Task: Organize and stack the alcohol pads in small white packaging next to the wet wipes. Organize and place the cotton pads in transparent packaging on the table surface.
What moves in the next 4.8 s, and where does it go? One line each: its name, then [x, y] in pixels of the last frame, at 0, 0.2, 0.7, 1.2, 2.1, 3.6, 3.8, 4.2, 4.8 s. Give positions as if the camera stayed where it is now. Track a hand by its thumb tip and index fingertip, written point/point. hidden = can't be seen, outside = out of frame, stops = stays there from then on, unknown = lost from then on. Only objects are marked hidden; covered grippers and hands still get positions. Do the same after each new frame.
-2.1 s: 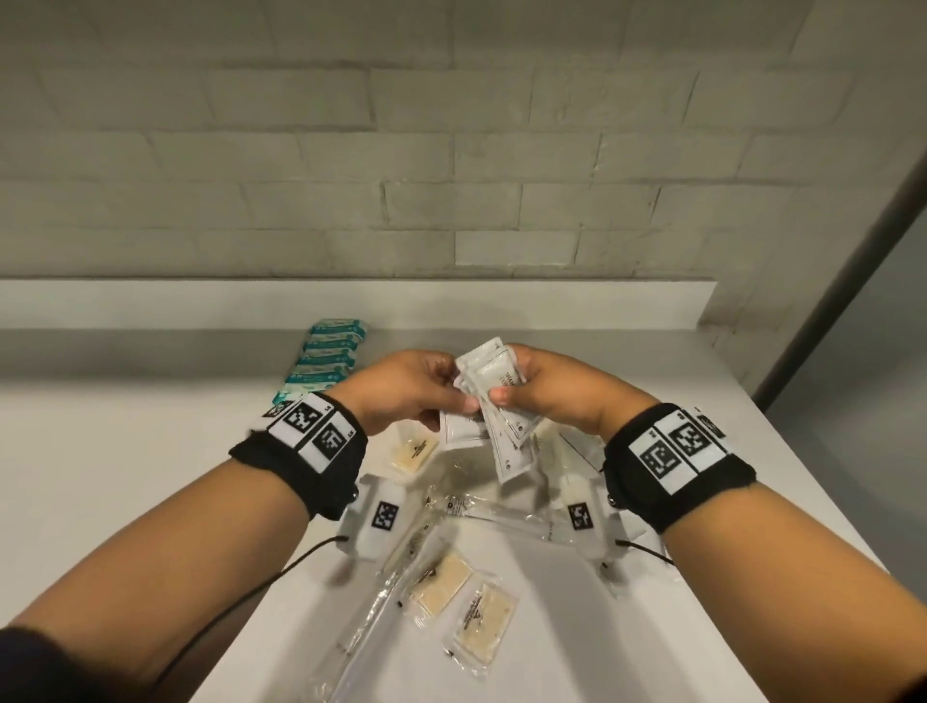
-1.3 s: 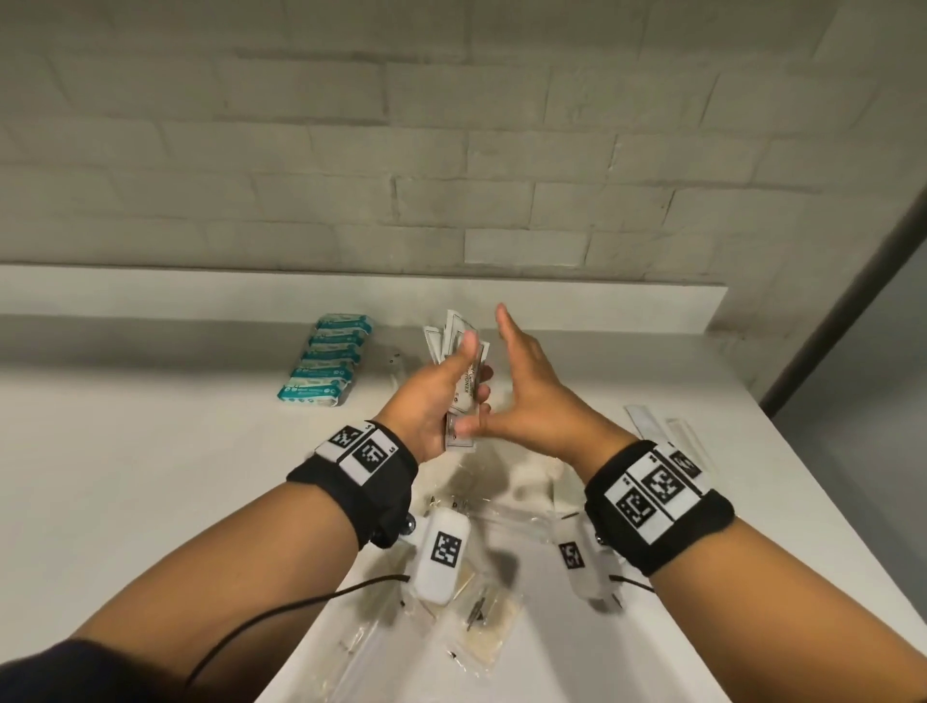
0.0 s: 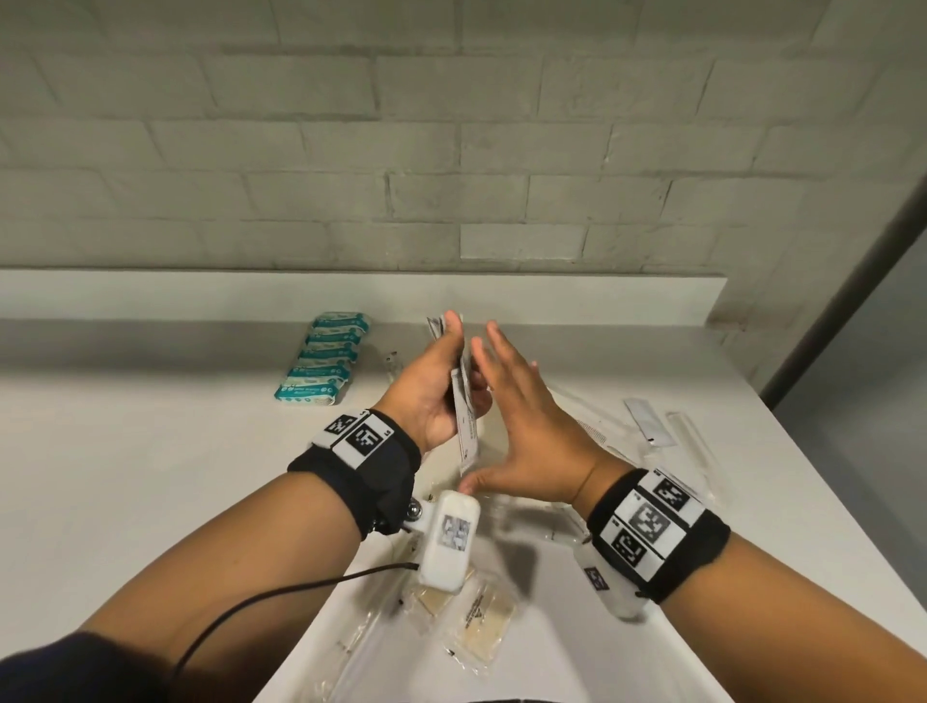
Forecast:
stack of white printed alcohol pad packets: [461, 391] [466, 366] [479, 386] [479, 384] [466, 376] [425, 327] stops
long thin clear plastic packet: hidden hidden hidden hidden hidden [407, 407] [407, 407] [407, 407] [465, 413]
left hand: [460, 303]/[494, 344] [451, 298]/[498, 344] [501, 338]/[530, 358] [505, 353]/[526, 365] [469, 358]/[473, 337] [406, 334]/[404, 315] [403, 323]/[401, 312] [399, 329]/[390, 300] [446, 451]/[427, 432]
right hand: [452, 491]/[474, 335] [460, 424]/[464, 336] [453, 453]/[494, 294] [456, 453]/[497, 290] [453, 426]/[465, 360] [436, 330]/[425, 316] [433, 328]/[431, 319] [447, 328]/[440, 313] [490, 401]/[472, 395]

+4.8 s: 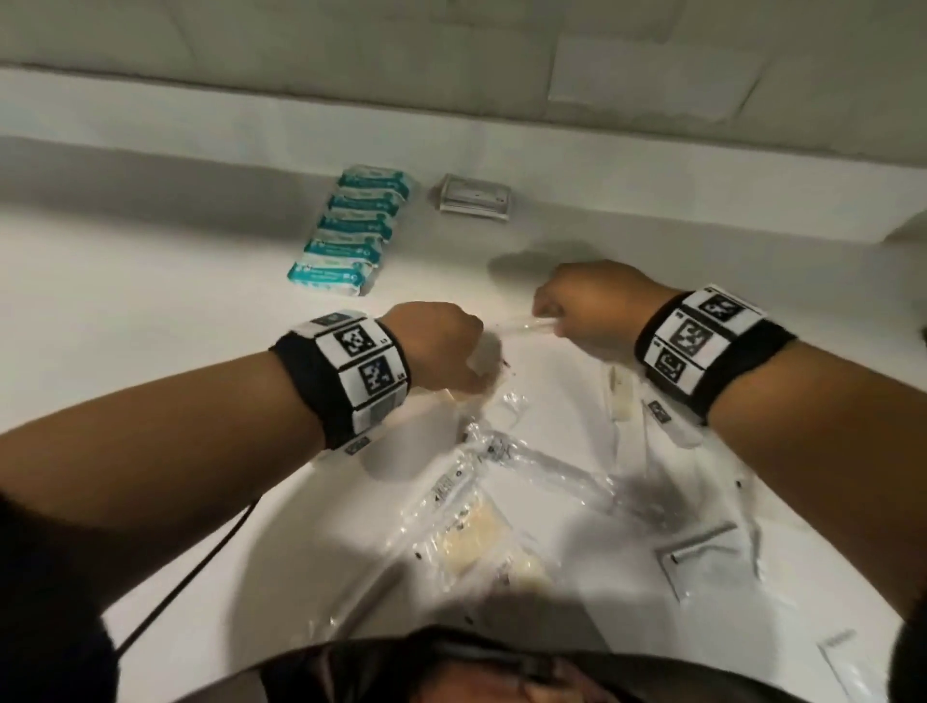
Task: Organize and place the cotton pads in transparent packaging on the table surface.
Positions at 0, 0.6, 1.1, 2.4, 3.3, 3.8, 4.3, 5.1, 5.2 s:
bunch of small plain white alcohol pad packets: hidden hidden hidden [828, 434] [772, 309] [716, 388] [684, 404] [583, 349] [580, 350]
long thin clear plastic packet: [519, 328] [577, 368] hidden hidden hidden hidden hidden hidden hidden
left hand: [489, 379]/[468, 348] [475, 389]/[448, 389] [648, 441]/[619, 401] [690, 429]/[669, 423] [709, 366]/[679, 344] [755, 406]/[746, 376] [700, 400]/[716, 380] [613, 366]/[630, 385] [600, 377]/[609, 383]
right hand: [554, 319]/[531, 307] [673, 468]/[634, 433] [725, 585]/[705, 556] [835, 473]/[823, 437] [785, 321]/[783, 298] [726, 380]/[758, 396] [780, 410]/[778, 409] [674, 416]/[639, 399] [692, 414]/[663, 400]

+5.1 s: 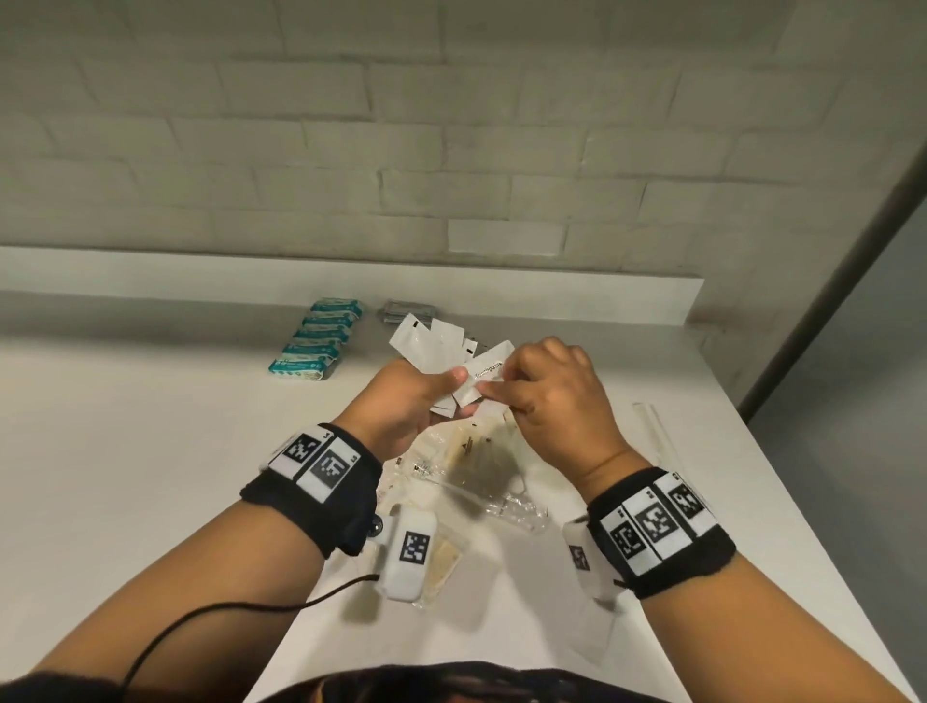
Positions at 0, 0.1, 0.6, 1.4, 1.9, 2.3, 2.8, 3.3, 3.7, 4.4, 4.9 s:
bunch of small plain white alcohol pad packets: [446, 359] [446, 361] [469, 361] [443, 355] [438, 362] [467, 343] [544, 327] [484, 366] [533, 349] [468, 376] [467, 400]
left hand: [465, 368]/[475, 378] [462, 379]/[468, 382] [458, 378]/[470, 380] [453, 344]/[478, 350] [446, 363]/[443, 363] [455, 344]/[464, 342] [449, 365]/[473, 358] [483, 359]/[479, 367] [450, 376]/[456, 375] [472, 336]/[498, 352] [476, 388]/[493, 381]
right hand: [499, 390]/[483, 388] [502, 383]/[494, 385] [504, 362]/[506, 344] [481, 395]/[464, 384] [534, 310]/[533, 321] [486, 328]/[493, 326] [525, 319]/[528, 301] [490, 353]/[468, 331] [521, 344]/[517, 329] [452, 378]/[506, 302] [457, 427]/[437, 305]

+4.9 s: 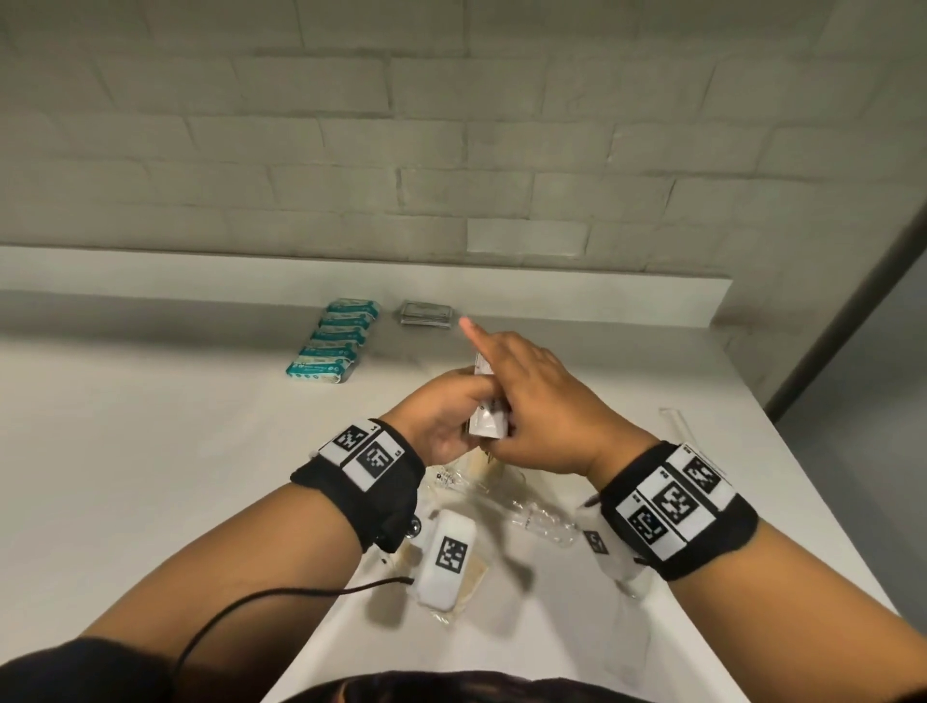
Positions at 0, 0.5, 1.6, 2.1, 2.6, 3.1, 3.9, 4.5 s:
bunch of small plain white alcohol pad packets: [490, 406] [444, 352] [429, 346] [434, 339] [425, 344] stops
bunch of cotton pads in transparent packaging: [469, 580] [469, 580] hidden hidden [436, 549] [460, 566] [606, 522] [632, 459]
left hand: [505, 397]/[523, 391] [454, 316]/[471, 328] [417, 353]/[414, 348] [427, 354]/[419, 321] [428, 547]/[444, 518] [448, 567]/[440, 491] [561, 442]/[570, 433] [536, 440]/[524, 426]
right hand: [487, 439]/[467, 313] [459, 354]/[453, 364] [435, 361]/[439, 352] [440, 355]/[442, 327] [501, 472]/[475, 445] [499, 556]/[489, 544] [623, 535]/[621, 518] [638, 486]/[639, 458]

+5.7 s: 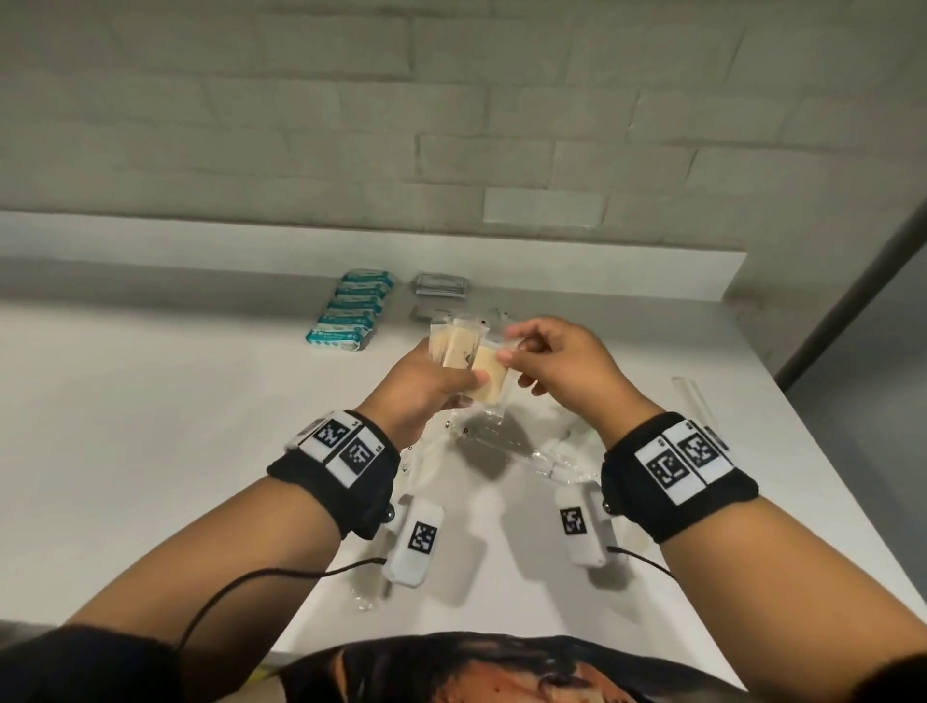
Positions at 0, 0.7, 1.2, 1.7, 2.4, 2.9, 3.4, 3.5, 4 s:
bunch of cotton pads in transparent packaging: [471, 357] [414, 395] [436, 391] [460, 401] [430, 400] [442, 376] [456, 401] [469, 511] [469, 511]
left hand: [487, 376]/[480, 347] [419, 389]/[421, 389] [446, 372]/[454, 385] [467, 421]/[468, 390] [436, 404]/[440, 395] [458, 396]/[462, 396] [462, 398]/[463, 392] [454, 392]/[457, 388] [435, 413]/[444, 405]
right hand: [503, 352]/[504, 338] [477, 467]/[481, 468] [483, 390]/[479, 386] [489, 390]/[495, 391] [458, 405]/[467, 411] [468, 402]/[467, 392] [473, 409]/[477, 409] [504, 406]/[499, 412] [478, 390]/[482, 396]

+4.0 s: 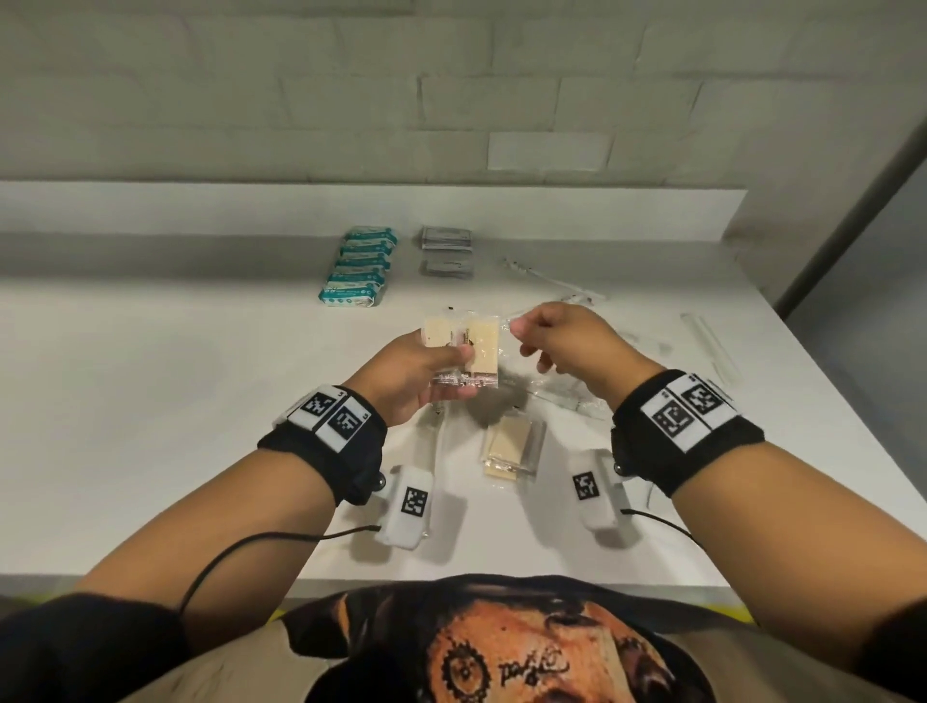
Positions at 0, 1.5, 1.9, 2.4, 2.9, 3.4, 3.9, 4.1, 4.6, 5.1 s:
bunch of cotton pads in transparent packaging: [510, 444] [510, 444] [510, 444] [510, 444] [510, 444] [510, 444] [514, 436] [523, 445] [508, 381] [527, 396]
left hand: [472, 351]/[479, 343] [494, 308]/[490, 319] [466, 331]/[477, 327] [475, 312]/[477, 319] [487, 314]/[488, 302] [510, 356]/[509, 326] [502, 415]/[492, 435] [508, 423]/[499, 436] [503, 407]/[490, 373] [534, 421]/[507, 363]
right hand: [512, 326]/[514, 334] [537, 346]/[541, 353] [519, 371]/[523, 384] [501, 346]/[488, 327] [515, 327]/[526, 326] [514, 344]/[521, 346] [523, 366]/[542, 387] [528, 405]/[546, 447] [518, 398]/[523, 384] [527, 420]/[530, 382]

